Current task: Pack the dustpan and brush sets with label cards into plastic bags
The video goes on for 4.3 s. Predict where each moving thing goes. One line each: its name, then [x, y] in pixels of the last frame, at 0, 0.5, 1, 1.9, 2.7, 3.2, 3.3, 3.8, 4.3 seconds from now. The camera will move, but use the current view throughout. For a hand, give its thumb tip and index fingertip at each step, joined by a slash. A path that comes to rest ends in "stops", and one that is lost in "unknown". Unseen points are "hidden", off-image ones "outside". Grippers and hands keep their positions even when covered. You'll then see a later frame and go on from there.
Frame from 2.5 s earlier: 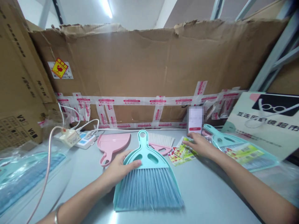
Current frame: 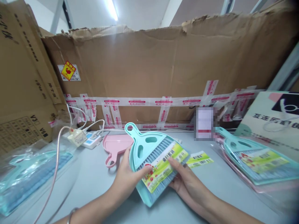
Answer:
teal dustpan and brush set: [154, 161] [161, 161] [166, 154] [177, 149] [166, 171] [165, 165] [165, 165] [166, 162] [165, 158]
green and yellow label card: [164, 167] [168, 169] [173, 160] [183, 150] [171, 169] [170, 164] [170, 163] [170, 161] [170, 160]
clear plastic bag: [61, 126] [61, 126] [69, 100] [153, 158] [134, 137] [146, 146] [146, 148] [143, 142] [144, 137]
left hand: [152, 164]/[139, 146] [105, 123]/[107, 122] [95, 107]/[93, 111] [155, 169]/[148, 160] [129, 148]/[130, 149] [141, 170]/[141, 169] [145, 183]/[144, 182] [139, 156]/[137, 152] [137, 156]/[141, 158]
right hand: [169, 157]/[163, 154] [169, 157]/[166, 155] [175, 149]/[173, 147] [184, 143]/[184, 142] [170, 158]/[167, 155] [171, 156]/[168, 153] [170, 156]/[168, 153] [171, 155]/[169, 152] [171, 153]/[170, 150]

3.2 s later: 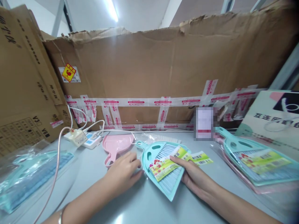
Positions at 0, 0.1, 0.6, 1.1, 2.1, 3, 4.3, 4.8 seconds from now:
teal dustpan and brush set: [164, 166] [164, 165] [164, 163] [164, 158] [160, 158] [156, 158] [158, 146] [158, 142]
green and yellow label card: [168, 164] [168, 163] [168, 161] [168, 160] [166, 164] [158, 159] [159, 141] [159, 137]
clear plastic bag: [145, 146] [145, 148] [141, 143] [143, 138] [153, 136] [156, 154] [158, 151] [158, 149]
left hand: [139, 169]/[140, 169] [143, 182]/[142, 182] [137, 156]/[136, 152] [135, 156]/[140, 158] [155, 169]/[142, 144] [145, 157]/[146, 160] [146, 159]/[141, 164] [139, 165]/[144, 148]
right hand: [169, 156]/[167, 153] [168, 156]/[167, 153] [169, 156]/[168, 152] [169, 154]/[168, 150] [167, 157]/[165, 154] [170, 152]/[166, 152] [171, 153]/[173, 155] [175, 150]/[177, 153]

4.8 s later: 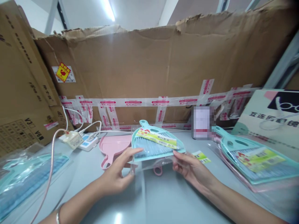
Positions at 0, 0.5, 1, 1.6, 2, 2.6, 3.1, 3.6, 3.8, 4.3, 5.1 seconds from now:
teal dustpan and brush set: [155, 143] [148, 140] [151, 145] [206, 120] [251, 147] [256, 151] stops
green and yellow label card: [156, 138] [150, 139] [153, 145] [208, 116] [254, 141] [258, 145] stops
clear plastic bag: [155, 151] [149, 143] [151, 149] [206, 124] [254, 151] [259, 157] stops
pink dustpan: [114, 146] [114, 146] [114, 146] [114, 146] [114, 146] [118, 143] [159, 186] [161, 165] [155, 164] [130, 142] [146, 168]
pink brush with white bristles: [158, 164] [158, 164] [158, 164] [158, 164] [158, 164] [158, 164] [158, 164] [160, 159] [160, 157] [162, 153] [159, 164]
left hand: [136, 167]/[142, 150] [134, 156]/[128, 166] [135, 157]/[132, 145] [138, 158]/[138, 151] [137, 159]/[139, 154] [111, 154]/[118, 154] [131, 167]/[137, 173] [136, 153]/[142, 148] [138, 158]/[144, 150] [120, 142]/[117, 135] [139, 160]/[146, 150]
right hand: [172, 151]/[175, 154] [167, 169]/[168, 147] [172, 153]/[169, 141] [230, 121]/[231, 116] [269, 135]/[275, 142] [246, 122]/[254, 113] [170, 160]/[164, 150] [172, 145]/[174, 150] [171, 147]/[173, 152] [171, 157]/[164, 153] [170, 154]/[166, 153]

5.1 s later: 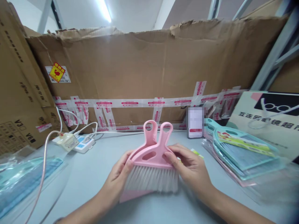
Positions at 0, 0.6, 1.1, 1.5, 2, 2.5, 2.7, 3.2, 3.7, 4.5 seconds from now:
pink dustpan: [143, 168] [165, 188] [166, 190] [167, 191] [167, 195] [167, 194] [166, 194] [165, 190] [161, 196] [164, 196]
pink brush with white bristles: [154, 163] [163, 181] [164, 182] [166, 184] [169, 187] [168, 188] [168, 187] [165, 183] [160, 186] [161, 189]
left hand: [135, 160]/[142, 150] [149, 175]/[154, 163] [151, 177]/[157, 167] [153, 179]/[158, 170] [154, 182]/[160, 171] [154, 183]/[159, 172] [154, 181]/[159, 171] [151, 177]/[156, 171] [152, 164]/[154, 162] [158, 162]/[161, 169]
right hand: [165, 153]/[162, 153] [160, 152]/[155, 151] [159, 156]/[159, 161] [159, 156]/[156, 155] [158, 159]/[159, 158] [156, 159]/[161, 161] [157, 158]/[159, 159] [159, 160]/[157, 158] [156, 161]/[153, 160] [157, 162]/[153, 163]

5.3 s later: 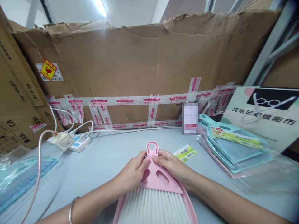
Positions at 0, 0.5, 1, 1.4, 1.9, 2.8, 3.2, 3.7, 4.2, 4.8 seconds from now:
pink dustpan: [154, 192] [157, 181] [148, 183] [146, 188] [147, 188] [153, 185] [153, 185] [159, 191] [157, 197] [157, 197]
pink brush with white bristles: [154, 185] [155, 170] [152, 181] [152, 186] [153, 187] [159, 183] [157, 183] [155, 187] [155, 192] [154, 192]
left hand: [151, 157]/[156, 157] [147, 153]/[149, 158] [136, 148]/[146, 143] [137, 153]/[141, 155] [143, 165]/[145, 153] [144, 165]/[147, 148] [146, 158]/[146, 143] [151, 160]/[150, 155] [155, 161]/[158, 157] [154, 160]/[156, 159]
right hand: [149, 158]/[147, 156] [161, 143]/[161, 141] [148, 172]/[150, 168] [145, 175]/[151, 174] [146, 175]/[151, 174] [151, 170]/[157, 172] [149, 168]/[156, 171] [152, 159]/[154, 167] [152, 162]/[144, 162] [149, 163]/[145, 164]

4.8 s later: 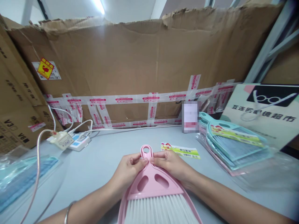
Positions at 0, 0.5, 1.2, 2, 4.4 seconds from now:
pink dustpan: [156, 195] [155, 195] [152, 191] [141, 163] [159, 145]
pink brush with white bristles: [154, 190] [152, 188] [149, 184] [141, 157] [156, 140]
green and yellow label card: [180, 151] [180, 151] [182, 152] [173, 168] [166, 147]
clear plastic bag: [21, 175] [21, 175] [21, 175] [21, 175] [48, 129]
left hand: [153, 159]/[156, 157] [152, 158]/[154, 157] [148, 155]/[152, 153] [139, 149]/[141, 145] [33, 113]/[42, 116]
right hand: [148, 161]/[145, 163] [149, 161]/[146, 165] [154, 151]/[151, 154] [172, 164]/[170, 171] [165, 140]/[163, 133]

